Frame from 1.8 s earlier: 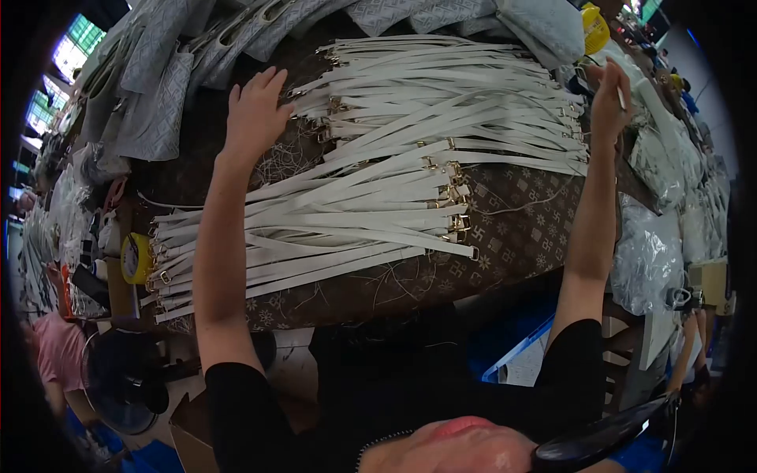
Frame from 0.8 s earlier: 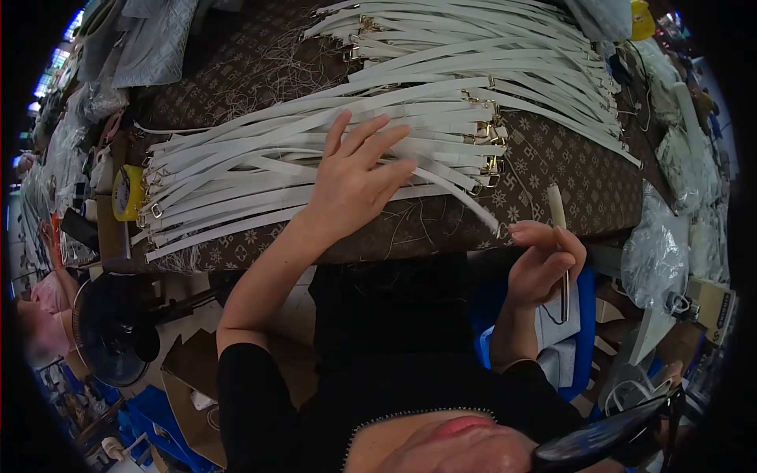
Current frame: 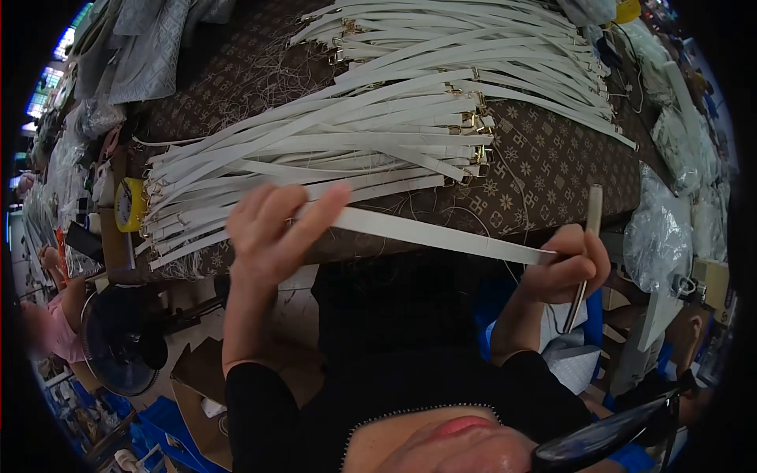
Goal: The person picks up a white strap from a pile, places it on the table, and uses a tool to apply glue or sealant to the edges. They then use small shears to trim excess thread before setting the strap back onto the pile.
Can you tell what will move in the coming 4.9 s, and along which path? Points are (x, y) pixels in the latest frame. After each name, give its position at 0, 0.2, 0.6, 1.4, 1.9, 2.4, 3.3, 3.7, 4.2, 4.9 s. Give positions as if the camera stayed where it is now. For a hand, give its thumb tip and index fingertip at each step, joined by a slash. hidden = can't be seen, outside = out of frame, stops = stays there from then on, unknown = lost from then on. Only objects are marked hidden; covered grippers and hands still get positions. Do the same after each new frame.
white strap with gold buckles: (349, 219) (358, 251) (352, 215) (349, 215) (349, 220) (350, 220) (339, 220) stops
metal pen-shaped tool with cream grip: (587, 254) (593, 248) (518, 209) (489, 210) (489, 206) (468, 242) (462, 241) (461, 241) (461, 241) (469, 228)
left hand: (324, 210)/(347, 191) (214, 238)/(224, 230) (259, 227)/(263, 200) (367, 224)/(381, 213) (408, 225)/(413, 213) (402, 215)/(404, 204) (404, 212)/(402, 205) (405, 213)/(402, 205) (404, 212)/(401, 204) (382, 215)/(387, 204)
right hand: (583, 267)/(583, 221) (584, 276)/(588, 231) (498, 202)/(502, 186) (498, 218)/(472, 195) (471, 211)/(471, 191) (439, 239)/(447, 225) (436, 236)/(441, 225) (434, 236)/(440, 224) (433, 236)/(440, 223) (451, 224)/(452, 214)

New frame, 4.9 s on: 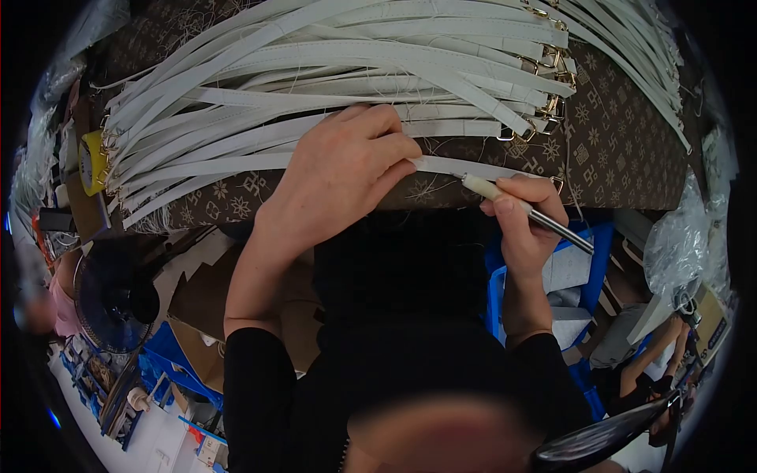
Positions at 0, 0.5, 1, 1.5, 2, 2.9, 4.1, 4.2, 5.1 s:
metal pen-shaped tool with cream grip: (524, 210) (504, 214) (501, 213) (498, 212) (497, 212) (560, 231) (514, 216) (510, 214) (506, 215)
left hand: (405, 166)/(414, 152) (407, 171)/(412, 162) (411, 173)/(410, 162) (410, 172)/(409, 161) (408, 170)/(408, 159) (397, 180)/(402, 167) (418, 179)/(418, 173) (418, 177)/(419, 170) (423, 172)/(419, 164)
right hand: (500, 198)/(504, 183) (466, 198)/(476, 182) (459, 201)/(472, 185) (457, 199)/(470, 183) (457, 199)/(470, 183) (545, 228)/(541, 204) (471, 197)/(484, 189) (467, 199)/(482, 189) (462, 199)/(478, 187)

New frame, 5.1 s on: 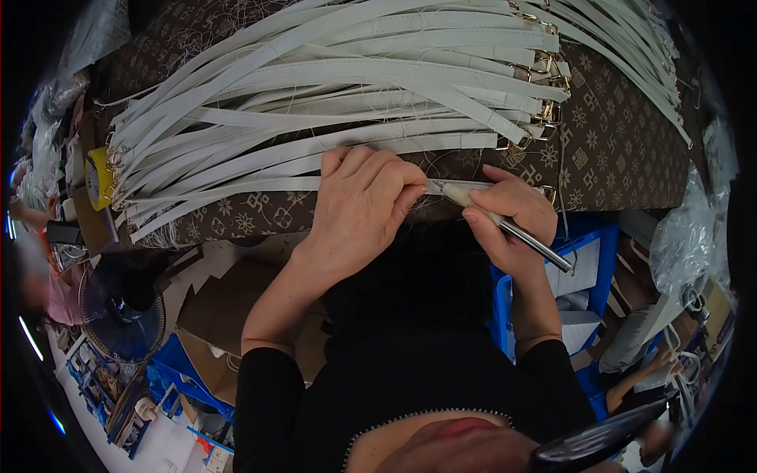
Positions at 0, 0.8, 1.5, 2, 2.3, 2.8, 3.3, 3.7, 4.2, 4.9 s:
white strap with gold buckles: (337, 183) (336, 183) (341, 184) (343, 185) (342, 185) (331, 182) (320, 181) stops
metal pen-shaped tool with cream grip: (504, 225) (505, 225) (547, 223) (548, 221) (546, 219) (500, 223) (494, 222) stops
left hand: (420, 185)/(416, 178) (413, 186)/(409, 179) (446, 225)/(459, 196) (417, 288)/(423, 269) (432, 220)/(449, 211) (397, 192)/(395, 181) (400, 191)/(392, 184) (404, 197)/(393, 187) (405, 203)/(394, 194) unknown
right hand: (460, 210)/(474, 198) (463, 213)/(476, 199) (535, 219)/(528, 196) (536, 217)/(526, 192) (525, 210)/(523, 192) (459, 211)/(472, 196) (453, 209)/(464, 197) (450, 208)/(463, 197) unknown

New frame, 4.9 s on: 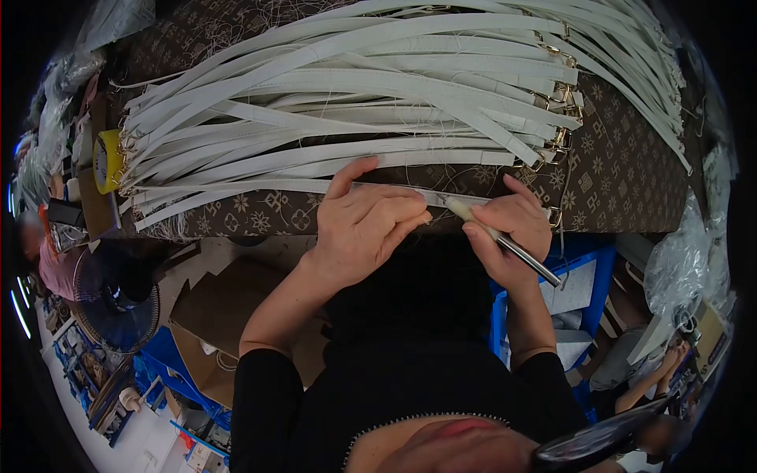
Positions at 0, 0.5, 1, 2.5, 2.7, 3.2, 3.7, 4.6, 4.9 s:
white strap with gold buckles: (339, 187) (339, 187) (340, 188) (340, 189) (337, 190) (333, 252) hidden hidden hidden
white strap with gold buckles: hidden hidden hidden hidden hidden hidden hidden (184, 203) (279, 238)
metal pen-shaped tool with cream grip: (500, 238) (500, 238) (522, 240) (526, 241) (536, 241) (580, 256) hidden (655, 240) (693, 291)
right hand: (464, 224)/(474, 213) (464, 224)/(475, 214) (483, 232)/(494, 218) (487, 232)/(496, 219) (511, 238)/(516, 219) (573, 233)/(572, 204) unknown

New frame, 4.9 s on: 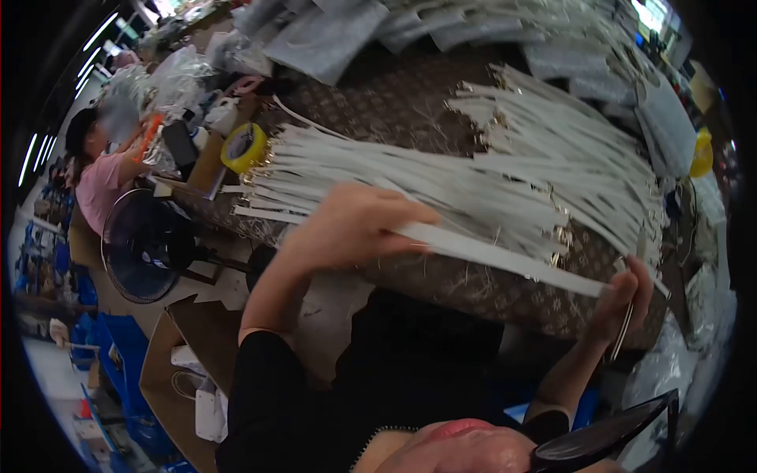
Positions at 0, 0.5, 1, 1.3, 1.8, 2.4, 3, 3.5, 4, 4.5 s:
white strap with gold buckles: (432, 236) (477, 278) (476, 282) (474, 282) (474, 283) (479, 278) (475, 280) stops
metal pen-shaped tool with cream grip: (630, 302) (562, 296) (516, 323) (509, 313) (508, 313) (516, 304) (522, 305) (511, 308) stops
left hand: (426, 255)/(436, 220) (424, 273)/(422, 247) (448, 279)/(449, 272) (447, 279)/(450, 270) (469, 284)/(481, 272) (457, 280)/(463, 275) stops
right hand: (623, 277)/(622, 259) (554, 276)/(558, 270) (498, 312)/(497, 307) (495, 306)/(492, 295) (495, 305)/(492, 296) (517, 317)/(501, 291) (504, 299)/(504, 288) (490, 299)/(496, 291) stops

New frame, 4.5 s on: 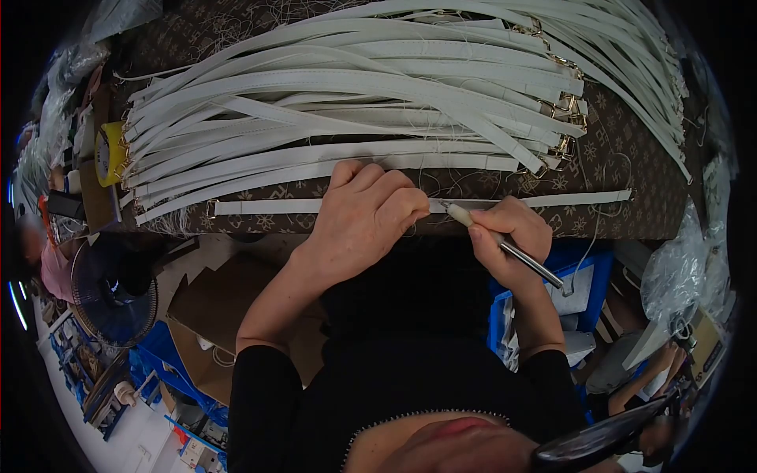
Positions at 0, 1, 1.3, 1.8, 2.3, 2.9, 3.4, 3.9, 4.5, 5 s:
metal pen-shaped tool with cream grip: (503, 242) (530, 237) (528, 237) (515, 241) (510, 243) (508, 243) (506, 243) (505, 243) (518, 242) (524, 238)
left hand: (415, 211)/(419, 203) (421, 202)/(436, 188) (425, 200)/(437, 197) (424, 200)/(432, 199) stops
right hand: (468, 225)/(473, 215) (505, 224)/(504, 214) (507, 224)/(502, 214) (486, 223)/(489, 211) (478, 226)/(484, 213) (474, 224)/(480, 214) (472, 224)/(479, 215) (470, 224)/(476, 216) (484, 228)/(486, 219) (491, 223)/(491, 214)

